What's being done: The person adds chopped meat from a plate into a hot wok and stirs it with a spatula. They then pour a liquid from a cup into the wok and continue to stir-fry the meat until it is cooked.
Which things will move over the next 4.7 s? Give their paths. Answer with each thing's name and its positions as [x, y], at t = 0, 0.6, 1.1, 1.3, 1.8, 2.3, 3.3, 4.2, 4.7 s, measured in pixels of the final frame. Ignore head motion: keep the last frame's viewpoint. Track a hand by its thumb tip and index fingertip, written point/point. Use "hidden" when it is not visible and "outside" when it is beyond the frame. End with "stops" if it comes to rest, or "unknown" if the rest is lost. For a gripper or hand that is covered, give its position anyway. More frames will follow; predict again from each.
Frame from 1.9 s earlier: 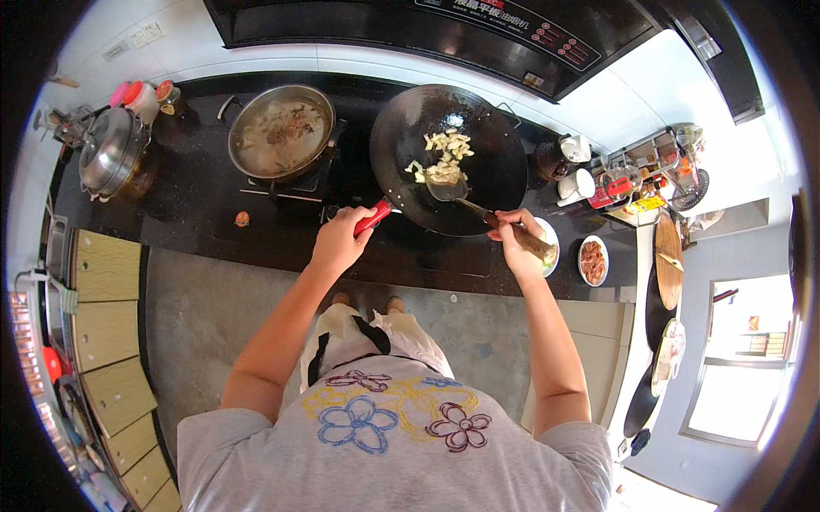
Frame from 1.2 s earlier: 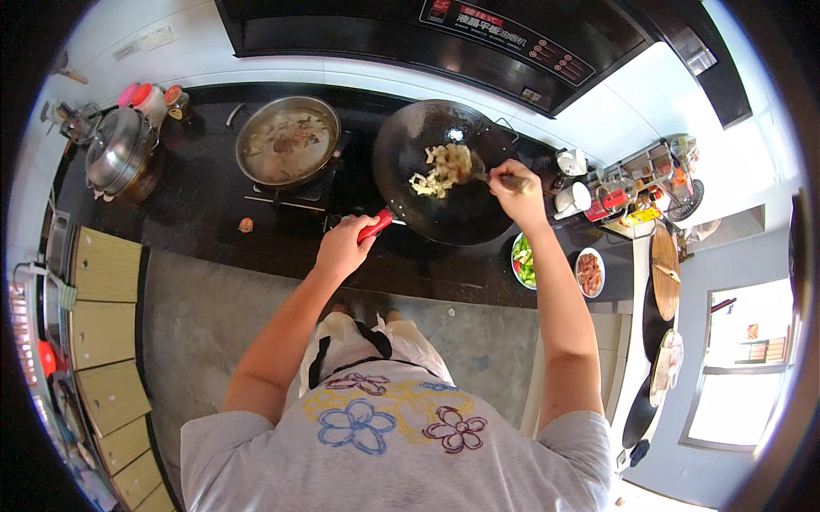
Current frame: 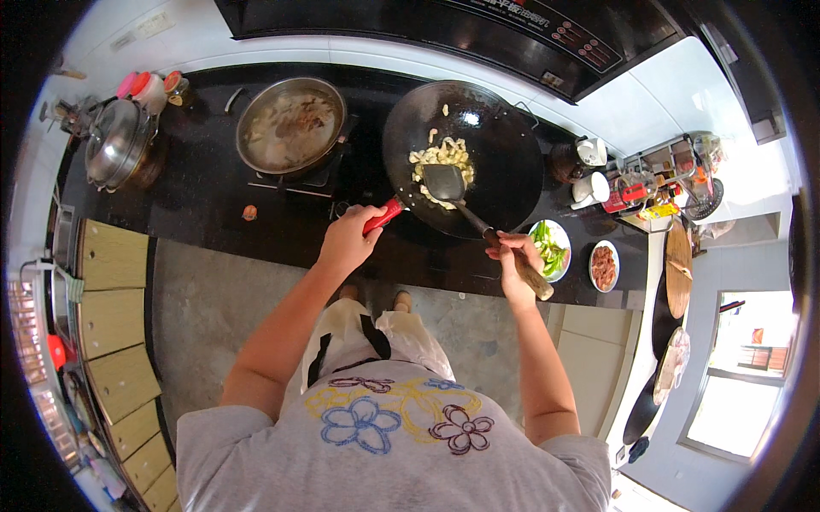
metal spatula with wooden handle: [484, 229] [520, 200] [497, 172] [489, 219] [525, 210] [505, 157] [509, 174] [532, 191] [521, 148]
right hand: [502, 244]/[503, 243] [545, 178]/[542, 181] [517, 174]/[516, 178] [507, 228]/[507, 231] [552, 187]/[549, 193] [525, 157]/[522, 160] [516, 174]/[518, 174] [554, 174]/[550, 178] [532, 143]/[531, 144]

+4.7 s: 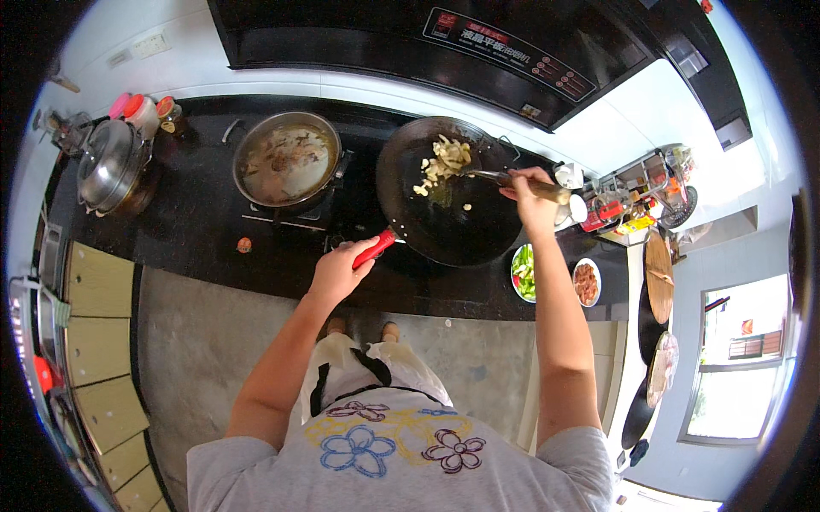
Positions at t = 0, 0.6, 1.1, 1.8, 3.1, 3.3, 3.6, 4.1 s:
metal spatula with wooden handle: [505, 179] [487, 237] [521, 213] [497, 190] [521, 231] [501, 209] [513, 222] [488, 175]
right hand: [515, 175]/[514, 176] [497, 247]/[499, 246] [538, 197]/[537, 197] [517, 176]/[513, 178] [547, 198]/[539, 208] [521, 193]/[514, 196] [528, 200]/[525, 206] [496, 165]/[492, 167]

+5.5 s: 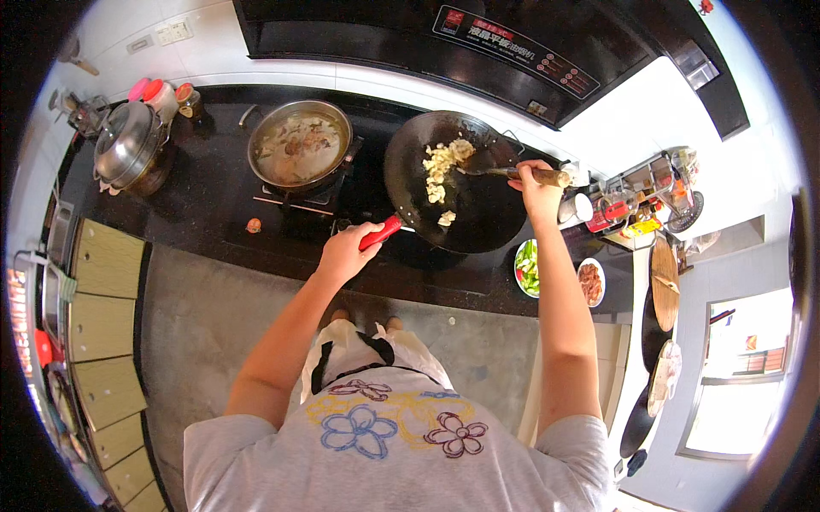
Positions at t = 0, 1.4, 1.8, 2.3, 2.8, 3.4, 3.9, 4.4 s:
metal spatula with wooden handle: [507, 173] [512, 185] [483, 218] [504, 217] [501, 181] [493, 241] [529, 217] [515, 176]
right hand: [521, 163]/[518, 166] [533, 175]/[526, 178] [500, 223]/[497, 223] [529, 208]/[522, 208] [512, 174]/[507, 178] [514, 245]/[513, 244] [553, 190]/[545, 200] [540, 170]/[531, 173]

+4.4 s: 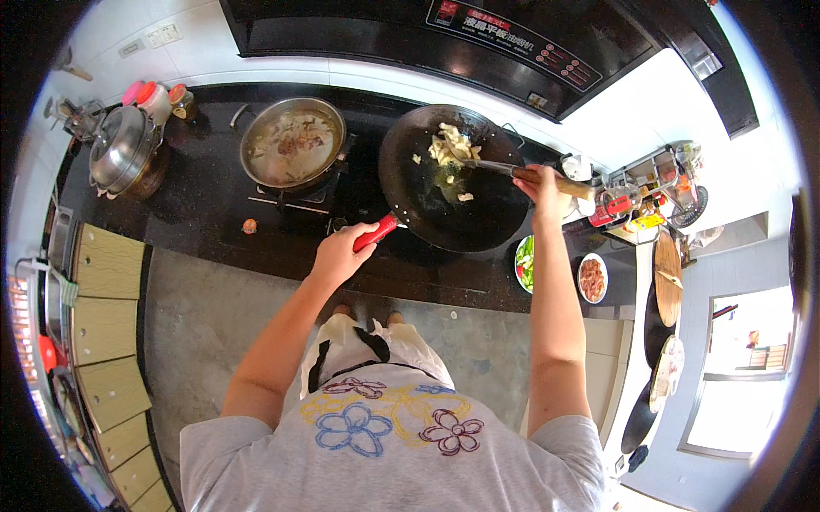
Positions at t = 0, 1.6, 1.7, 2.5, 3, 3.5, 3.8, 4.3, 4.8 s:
metal spatula with wooden handle: [514, 172] [490, 173] [485, 194] [517, 219] [497, 175] [503, 219] [526, 196] [504, 162] [477, 191]
right hand: [540, 166]/[531, 168] [495, 171]/[494, 171] [495, 196]/[493, 198] [538, 195]/[533, 202] [513, 171]/[508, 172] [514, 225]/[514, 226] [541, 172]/[540, 176] [512, 169]/[512, 161] [492, 216]/[486, 206]

